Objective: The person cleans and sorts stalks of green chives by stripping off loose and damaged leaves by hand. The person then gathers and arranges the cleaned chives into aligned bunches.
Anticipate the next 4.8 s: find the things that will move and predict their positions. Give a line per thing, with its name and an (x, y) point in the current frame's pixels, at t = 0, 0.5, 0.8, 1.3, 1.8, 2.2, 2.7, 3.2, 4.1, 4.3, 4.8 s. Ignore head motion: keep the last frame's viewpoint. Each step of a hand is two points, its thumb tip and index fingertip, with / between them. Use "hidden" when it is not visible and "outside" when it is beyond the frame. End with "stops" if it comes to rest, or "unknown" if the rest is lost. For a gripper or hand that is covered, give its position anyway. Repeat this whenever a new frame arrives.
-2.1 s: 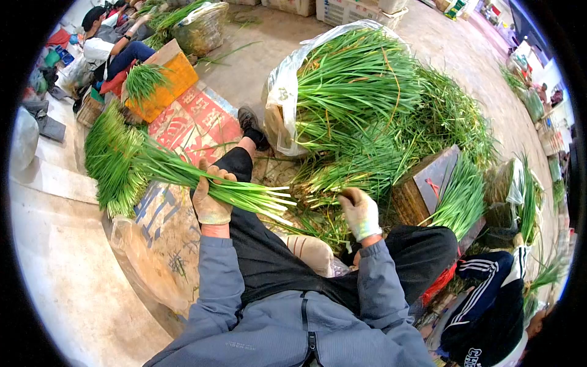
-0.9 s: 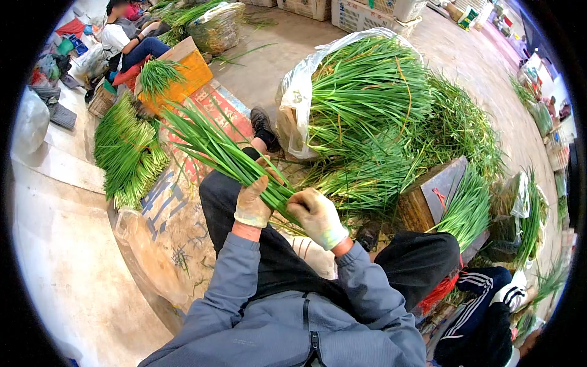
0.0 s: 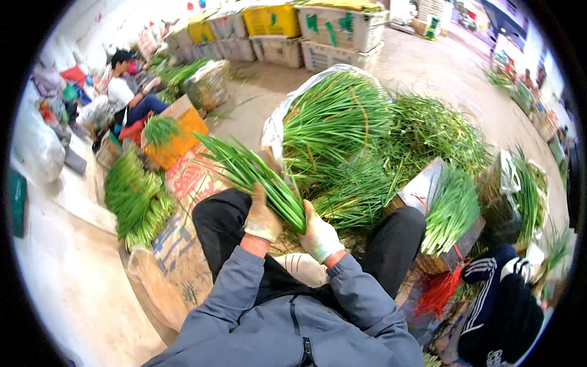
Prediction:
bunch of green chives: (259, 178) (346, 187) (485, 173) (459, 201) hidden hidden hidden hidden hidden hidden hidden
bunch of green chives: hidden hidden hidden hidden hidden (345, 201) (349, 203) (351, 206) (368, 192) (387, 195) (371, 183)
left hand: (254, 185)/(279, 180) (242, 165)/(250, 162) (310, 172)/(306, 166) (318, 210)/(303, 192) (321, 214)/(308, 199) (324, 211)/(317, 208) (332, 216)/(316, 197) (331, 216)/(314, 198) (338, 208)/(339, 209) (331, 200)/(329, 206) (359, 182)/(383, 193)
right hand: (300, 232)/(309, 200) (368, 234)/(378, 212) (460, 216)/(477, 211) (449, 220)/(464, 218) (339, 214)/(344, 229) (337, 209)/(338, 219) (346, 215)/(346, 224) (339, 224)/(342, 231) (352, 218)/(351, 219) (379, 223)/(380, 214) (366, 241)/(364, 218)

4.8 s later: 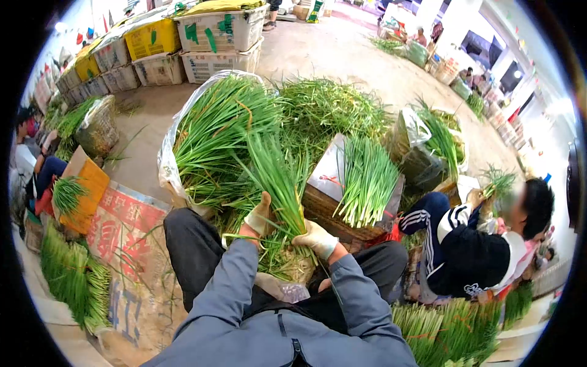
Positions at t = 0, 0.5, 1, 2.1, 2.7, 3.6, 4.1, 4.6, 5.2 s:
bunch of green chives: (278, 188) (279, 165) (241, 143) (356, 143) (344, 170) (317, 196) (291, 204) (294, 195) (276, 192)
left hand: (265, 193)/(292, 192) (291, 169)/(293, 164) (254, 150)/(254, 145) (296, 262)/(292, 235) (299, 210)/(297, 187) (308, 232)/(303, 209) (303, 219)/(300, 208) (307, 211)/(303, 201) (293, 204)/(289, 192)
right hand: (294, 244)/(283, 223) (306, 204)/(305, 201) (287, 232)/(295, 219) (345, 145)/(344, 144) (324, 170)/(318, 169) (308, 209)/(310, 202) (396, 254)/(394, 252) (403, 234)/(409, 226) (372, 232)/(377, 223)

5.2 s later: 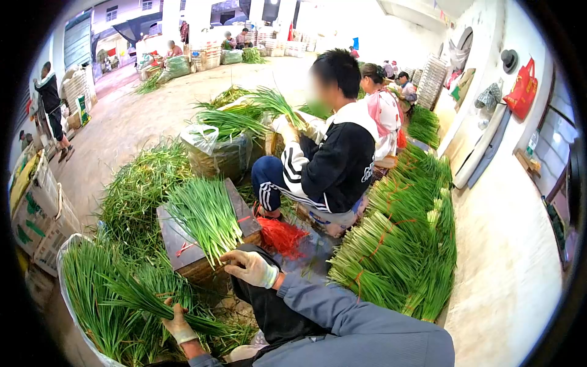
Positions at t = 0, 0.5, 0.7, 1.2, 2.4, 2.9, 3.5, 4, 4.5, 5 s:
bunch of green chives: (160, 309) (162, 306) (165, 307) (155, 306) (152, 341) (143, 342) (141, 338) (147, 338) (155, 337) (149, 338)
left hand: (176, 304)/(167, 298) (178, 303)/(169, 298) (178, 304)/(170, 300) (174, 301)/(171, 298) (127, 339)/(126, 330) (116, 348)/(116, 344) (118, 350)/(120, 345) (125, 347)/(129, 342) (135, 343)/(137, 338) (128, 351)/(130, 343)
right hand: (226, 269)/(222, 258) (231, 265)/(226, 256) (234, 263)/(229, 253) (237, 259)/(232, 251) (198, 314)/(189, 291) (227, 310)/(226, 301) (218, 325)/(215, 320) (191, 337)/(187, 333) (181, 328)/(188, 335) (224, 326)/(226, 327)

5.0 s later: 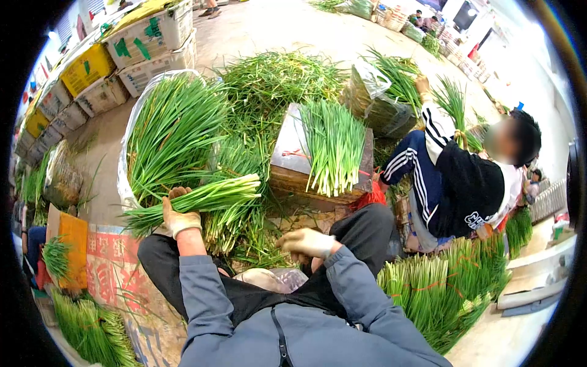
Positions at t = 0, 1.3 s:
right hand: (285, 247)/(283, 249) (296, 192)/(294, 189)

